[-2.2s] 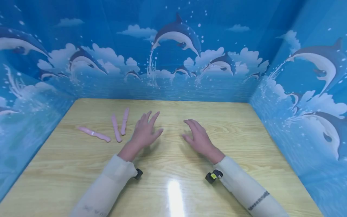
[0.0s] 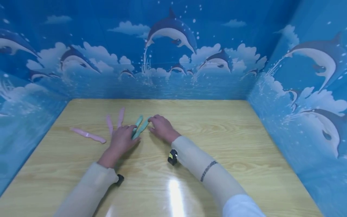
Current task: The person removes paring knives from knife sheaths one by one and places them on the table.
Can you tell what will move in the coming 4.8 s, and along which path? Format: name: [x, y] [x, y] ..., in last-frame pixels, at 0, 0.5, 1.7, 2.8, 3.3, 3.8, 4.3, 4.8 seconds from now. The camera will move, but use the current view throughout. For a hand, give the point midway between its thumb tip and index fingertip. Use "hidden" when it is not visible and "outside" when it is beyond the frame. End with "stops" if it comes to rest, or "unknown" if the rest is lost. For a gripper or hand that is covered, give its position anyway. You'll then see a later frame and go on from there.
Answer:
green-handled paring knife: [139, 132] [139, 132] [140, 134] [148, 133] [151, 131] [156, 136] [160, 142] [159, 144]
green knife sheath: [145, 124] [145, 126] [144, 129] [156, 130] [162, 131] [169, 136] [175, 143] [176, 138]
left hand: [137, 132] [139, 133] [138, 137] [144, 135] [146, 133] [150, 138] [154, 143] [155, 147]
right hand: [148, 125] [147, 124] [146, 126] [156, 130] [161, 131] [167, 138] [171, 144] [173, 138]

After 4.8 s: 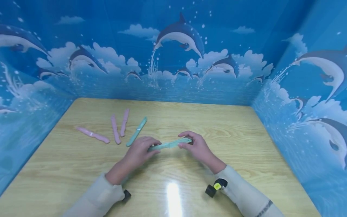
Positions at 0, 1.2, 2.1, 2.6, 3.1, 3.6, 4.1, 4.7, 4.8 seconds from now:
green-handled paring knife: [164, 146] [167, 151] [166, 155] [165, 156] [164, 154] [164, 154] [163, 156] [163, 161] [163, 161]
green knife sheath: [182, 141] [171, 132] [167, 134] [166, 135] [164, 133] [163, 132] [163, 135] [159, 142] [159, 143]
left hand: [160, 149] [167, 153] [165, 145] [165, 146] [162, 143] [162, 143] [162, 140] [159, 136] [158, 136]
right hand: [178, 140] [170, 129] [166, 132] [166, 134] [168, 147] [161, 160] [159, 163] [160, 168] [161, 168]

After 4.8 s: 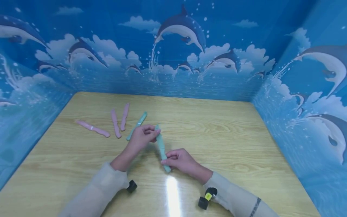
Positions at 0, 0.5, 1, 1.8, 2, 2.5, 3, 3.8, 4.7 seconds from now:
green-handled paring knife: [164, 156] [173, 150] [179, 143] [179, 141] [179, 141] [177, 141] [177, 142] stops
green knife sheath: [159, 137] [158, 139] [161, 141] [162, 141] [162, 141] [160, 141] [162, 142] [163, 142] [164, 144]
left hand: [158, 131] [153, 135] [155, 140] [155, 141] [157, 141] [159, 141] [161, 142] [161, 143] [162, 145]
right hand: [161, 162] [174, 153] [182, 143] [184, 141] [184, 141] [182, 144] [182, 145] [177, 142] [178, 144]

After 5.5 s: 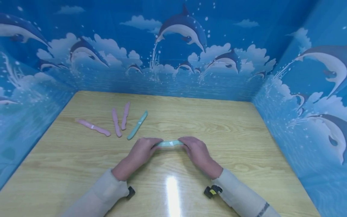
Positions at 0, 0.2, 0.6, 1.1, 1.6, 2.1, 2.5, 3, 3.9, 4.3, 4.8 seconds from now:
green-handled paring knife: [176, 143] [176, 143] [176, 143] [177, 143] [177, 142] [178, 142] [178, 142] [179, 142] [191, 136] stops
green knife sheath: [164, 144] [163, 144] [163, 143] [162, 143] [161, 143] [161, 142] [159, 143] [159, 143] [149, 138] [147, 137] [149, 135]
left hand: [161, 145] [161, 145] [161, 145] [160, 144] [159, 144] [159, 143] [157, 144] [157, 144] [145, 139] [146, 138] [149, 139]
right hand: [179, 143] [179, 144] [180, 143] [181, 143] [182, 143] [183, 142] [183, 143] [184, 142] [196, 138] stops

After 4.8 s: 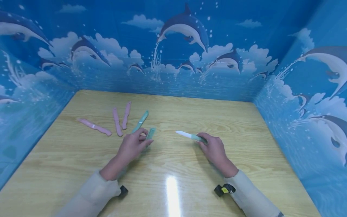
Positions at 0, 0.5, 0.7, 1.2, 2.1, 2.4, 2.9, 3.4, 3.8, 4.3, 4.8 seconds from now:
green-handled paring knife: [192, 137] [193, 136] [194, 136] [194, 136] [193, 136] [194, 135] [198, 131] [204, 124] [207, 121] stops
green knife sheath: [150, 135] [152, 134] [152, 135] [152, 136] [155, 137] [157, 138] [165, 134] [176, 125] [185, 123] [195, 125] [199, 127]
left hand: [150, 138] [153, 135] [153, 136] [153, 137] [156, 139] [156, 137] [164, 133] [176, 125] [184, 122] [194, 124] [197, 129]
right hand: [197, 139] [197, 139] [197, 139] [195, 142] [191, 143] [192, 142] [195, 137] [201, 130] [205, 126] [208, 124] [208, 126]

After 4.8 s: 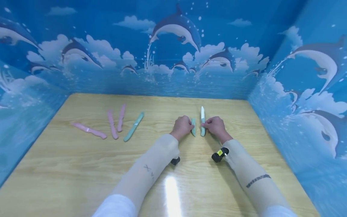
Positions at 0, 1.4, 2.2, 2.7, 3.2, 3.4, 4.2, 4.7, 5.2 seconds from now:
left hand: [192, 128] [187, 128] [175, 137] [164, 143] [151, 134] [147, 131] [135, 132] stops
right hand: [203, 126] [201, 126] [188, 135] [177, 139] [166, 132] [164, 130] [148, 120] [142, 119] [139, 123]

